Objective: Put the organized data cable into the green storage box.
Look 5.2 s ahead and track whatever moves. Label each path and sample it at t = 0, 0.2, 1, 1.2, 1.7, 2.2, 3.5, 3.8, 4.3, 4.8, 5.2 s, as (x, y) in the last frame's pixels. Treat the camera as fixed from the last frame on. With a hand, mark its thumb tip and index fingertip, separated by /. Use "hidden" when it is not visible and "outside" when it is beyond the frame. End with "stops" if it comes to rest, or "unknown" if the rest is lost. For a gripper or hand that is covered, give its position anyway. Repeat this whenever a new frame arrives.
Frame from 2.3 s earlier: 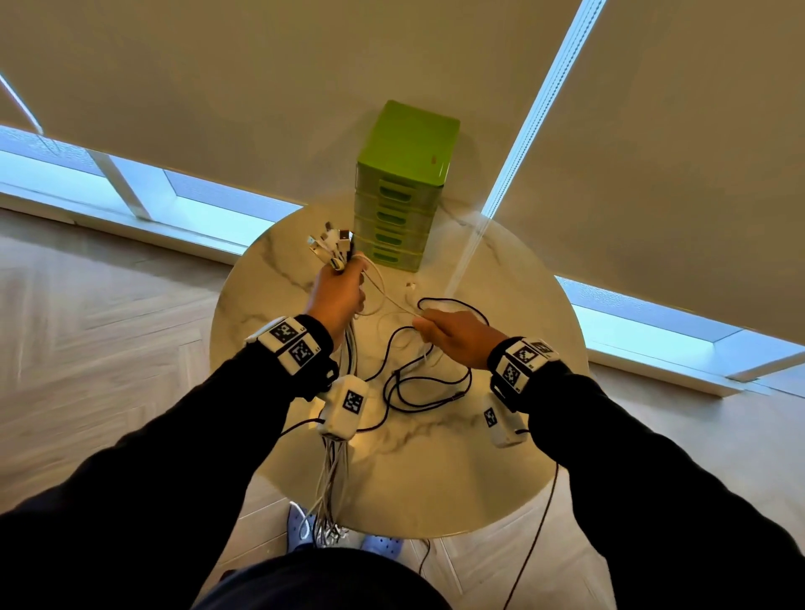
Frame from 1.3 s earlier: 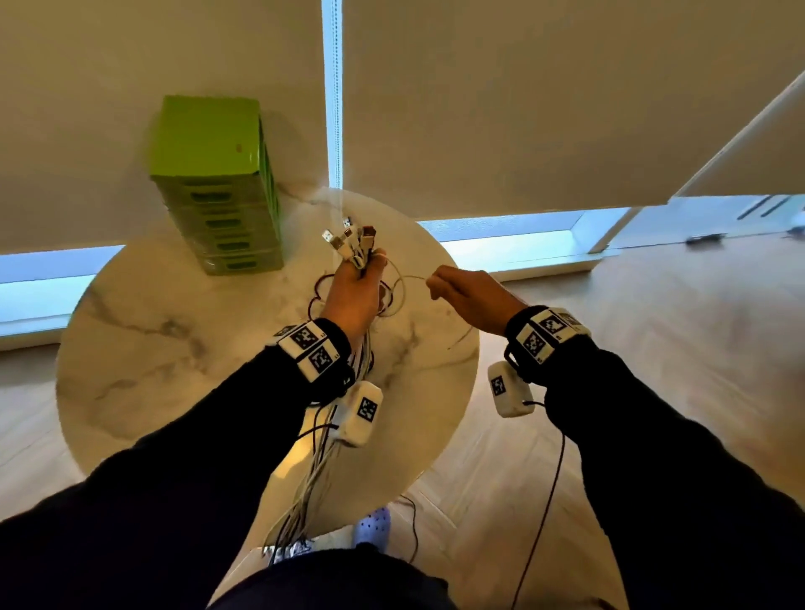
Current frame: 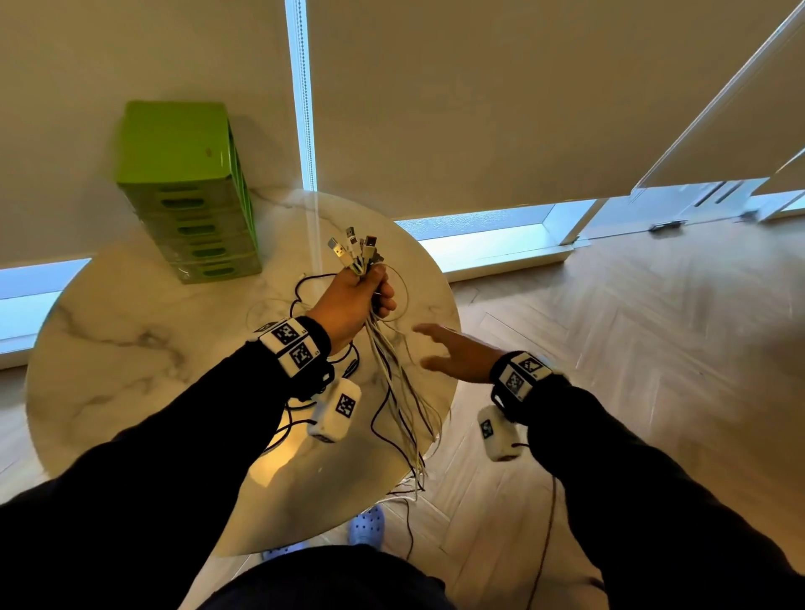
bundle of data cables: (362, 262) (358, 259) (346, 264) (354, 263) (372, 277) (323, 276) (116, 253) (144, 266) (161, 263) (177, 280) (198, 282)
white data cable: (405, 292) (401, 300) (448, 352) hidden hidden hidden hidden hidden hidden hidden hidden
left hand: (378, 265)/(385, 282) (375, 265)/(383, 282) (360, 268)/(370, 275) (370, 264)/(381, 278) (399, 285)/(403, 304) (347, 274)/(350, 291) (157, 430)/(141, 453) (133, 392)/(158, 372) (174, 252)/(215, 282) (199, 276)/(205, 299) (216, 282)/(220, 299)
right hand: (420, 363)/(415, 330) (387, 328)/(382, 326) (478, 363)/(488, 373) (429, 348)/(437, 322) (417, 343)/(431, 355) (314, 377)/(327, 360) (74, 297)/(103, 308) (140, 299)/(162, 316) (176, 339)/(167, 308) (316, 348)/(319, 344) (280, 312)/(285, 312)

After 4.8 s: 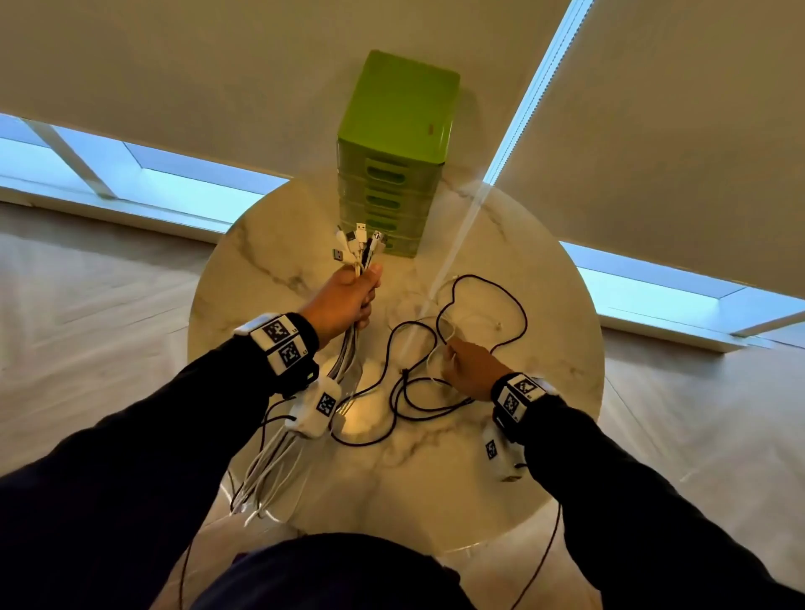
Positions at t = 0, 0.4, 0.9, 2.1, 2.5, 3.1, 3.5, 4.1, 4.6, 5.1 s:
bundle of data cables: (358, 259) (371, 264) (367, 265) (345, 301) (351, 295) (385, 317) (408, 312) (347, 282) (354, 292) (331, 263)
white data cable: (438, 352) (432, 340) (396, 309) (418, 272) (431, 298) (452, 309) (445, 293) (400, 289) (389, 315) (376, 334)
left hand: (378, 262)/(375, 289) (387, 270)/(385, 289) (383, 262)/(392, 281) (364, 309)/(372, 314) (373, 301)/(377, 302) (405, 326)/(405, 334) (436, 324)/(433, 322) (375, 288)/(374, 299) (374, 283)/(384, 312) (345, 268)/(359, 284)
right hand: (444, 368)/(448, 364) (425, 315)/(428, 314) (401, 309)/(402, 313) (437, 264)/(427, 271) (451, 307)/(452, 298) (477, 316)/(471, 319) (459, 284)/(438, 280) (419, 288)/(415, 305) (390, 302)/(389, 297) (388, 343)/(396, 364)

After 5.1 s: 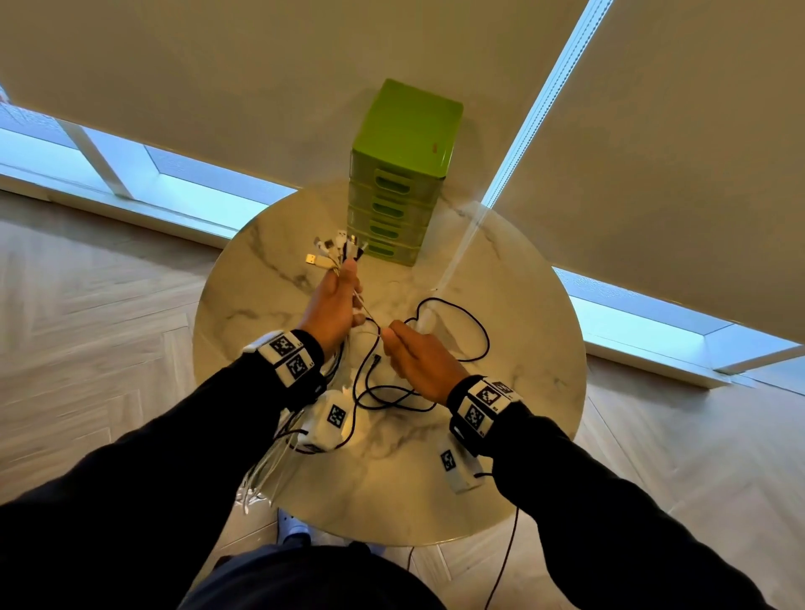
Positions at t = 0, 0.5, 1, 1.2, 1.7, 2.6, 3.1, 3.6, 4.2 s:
bundle of data cables: (338, 255) (275, 198) (317, 235) (284, 215) (316, 214) (295, 224) (51, 213) outside outside
white data cable: (374, 322) (372, 291) (346, 275) (346, 300) (389, 267) (333, 284) (222, 302) (101, 291) (60, 344)
left hand: (350, 261)/(362, 277) (288, 198)/(301, 227) (327, 234)/(347, 261) (289, 211)/(310, 231) (336, 222)/(333, 240) (324, 245)/(317, 242) (107, 248)/(97, 232) outside (41, 289)/(24, 288)
right hand: (384, 330)/(390, 351) (412, 313)/(420, 331) (347, 279)/(345, 300) (358, 320)/(371, 346) (402, 279)/(412, 300) (337, 283)/(329, 294) (268, 339)/(271, 342) (126, 334)/(139, 346) (42, 356)/(37, 310)

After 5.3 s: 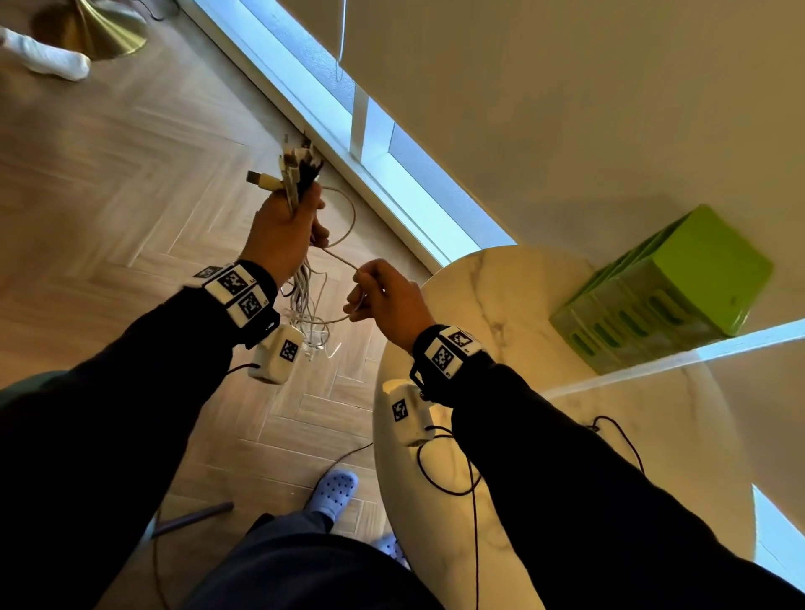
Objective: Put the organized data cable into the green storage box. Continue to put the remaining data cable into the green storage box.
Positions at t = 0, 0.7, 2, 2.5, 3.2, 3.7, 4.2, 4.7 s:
bundle of data cables: (293, 179) (278, 179) (415, 240) (494, 241) (553, 306) (558, 358) (574, 400) (567, 388)
white data cable: (345, 260) (335, 293) hidden hidden hidden hidden hidden hidden
black data cable: (453, 472) (453, 472) (453, 472) (453, 472) (453, 472) (508, 463) (520, 490) (542, 476)
left hand: (317, 180)/(324, 207) (297, 181)/(305, 204) (384, 343)/(366, 337) (389, 376)/(372, 372) (579, 327)/(553, 363) (575, 379)/(555, 391) (593, 417)/(572, 433) (598, 418)/(578, 417)
right hand: (364, 274)/(357, 282) (385, 363)/(381, 337) (394, 285)/(401, 300) (457, 268)/(469, 285) (478, 352)/(490, 338) (508, 458)/(508, 455) (555, 497)/(570, 505) (581, 447)/(584, 448)

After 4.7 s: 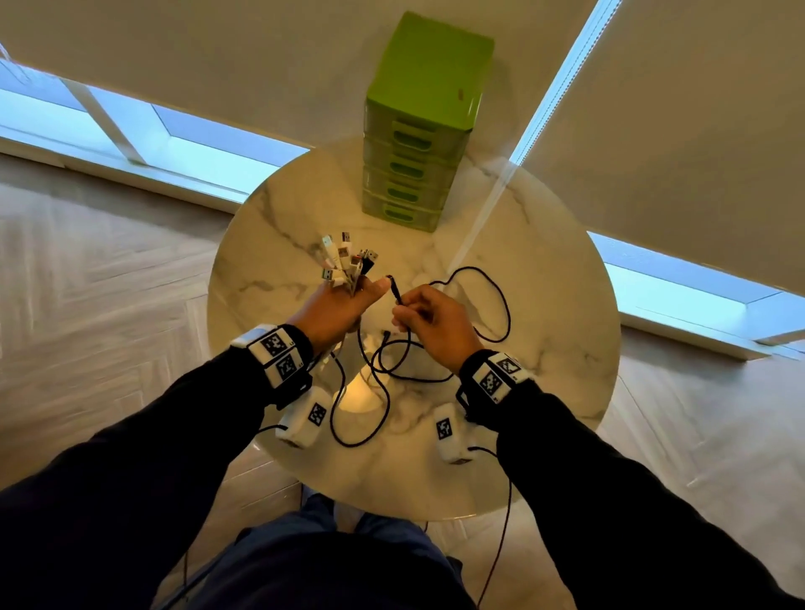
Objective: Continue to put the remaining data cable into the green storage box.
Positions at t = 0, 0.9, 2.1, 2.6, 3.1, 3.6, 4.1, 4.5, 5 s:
bundle of data cables: (346, 268) (320, 252) (258, 203) (178, 146) (284, 197) (191, 153) (262, 181) (256, 184) (282, 207)
black data cable: (400, 352) (367, 364) (297, 341) (349, 324) (359, 260) (344, 283) (332, 248) (362, 269) (308, 278)
left hand: (385, 277)/(375, 286) (359, 249)/(361, 284) (281, 198)/(293, 230) (209, 141)/(210, 178) (319, 196)/(336, 213) (227, 153)/(229, 184) (290, 181)/(295, 200) (288, 195)/(295, 185) (308, 208)/(319, 226)
right hand: (399, 309)/(404, 308) (356, 288)/(350, 294) (302, 270)/(308, 287) (398, 306)/(404, 310) (324, 239)/(326, 251) (363, 302)/(376, 325) (374, 232)/(379, 249) (393, 250)/(414, 275) (319, 220)/(333, 240)

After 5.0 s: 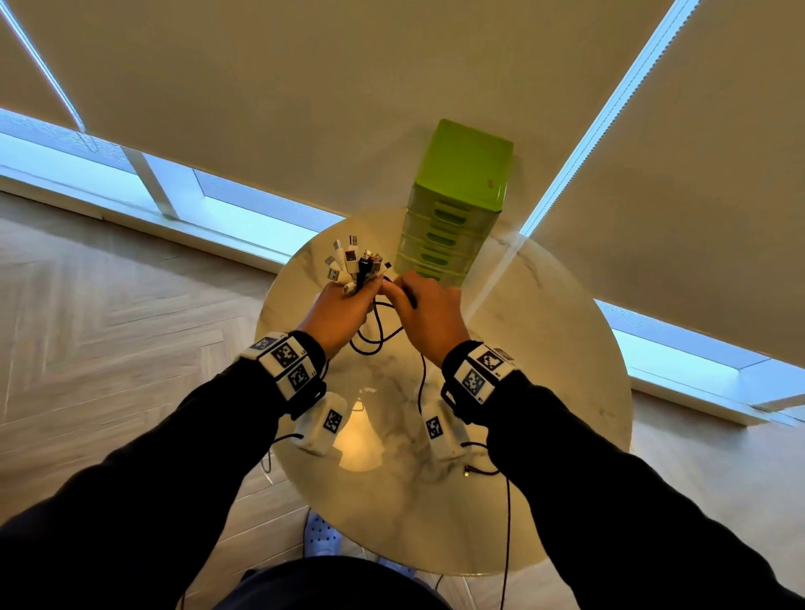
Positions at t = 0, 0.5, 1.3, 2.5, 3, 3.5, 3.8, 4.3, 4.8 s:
bundle of data cables: (356, 269) (328, 249) (327, 258) (288, 234) (357, 273) (420, 267) (528, 309) (634, 378) (678, 417)
black data cable: (387, 330) (377, 335) (377, 315) (353, 283) (402, 295) (463, 295) (566, 347) (665, 437) (688, 491)
left hand: (378, 271)/(384, 286) (360, 254)/(364, 246) (357, 256)/(362, 247) (323, 222)/(329, 237) (385, 274)/(389, 299) (450, 271)/(455, 285) (559, 321)/(554, 323) (673, 405)/(657, 407) (717, 449)/(697, 447)
right hand: (386, 281)/(394, 298) (369, 330)/(372, 328) (359, 320)/(352, 341) (399, 325)/(409, 349) (427, 276)/(424, 291) (488, 347)/(490, 371) (567, 410)/(563, 419) (701, 517)/(683, 531) (724, 506)/(696, 494)

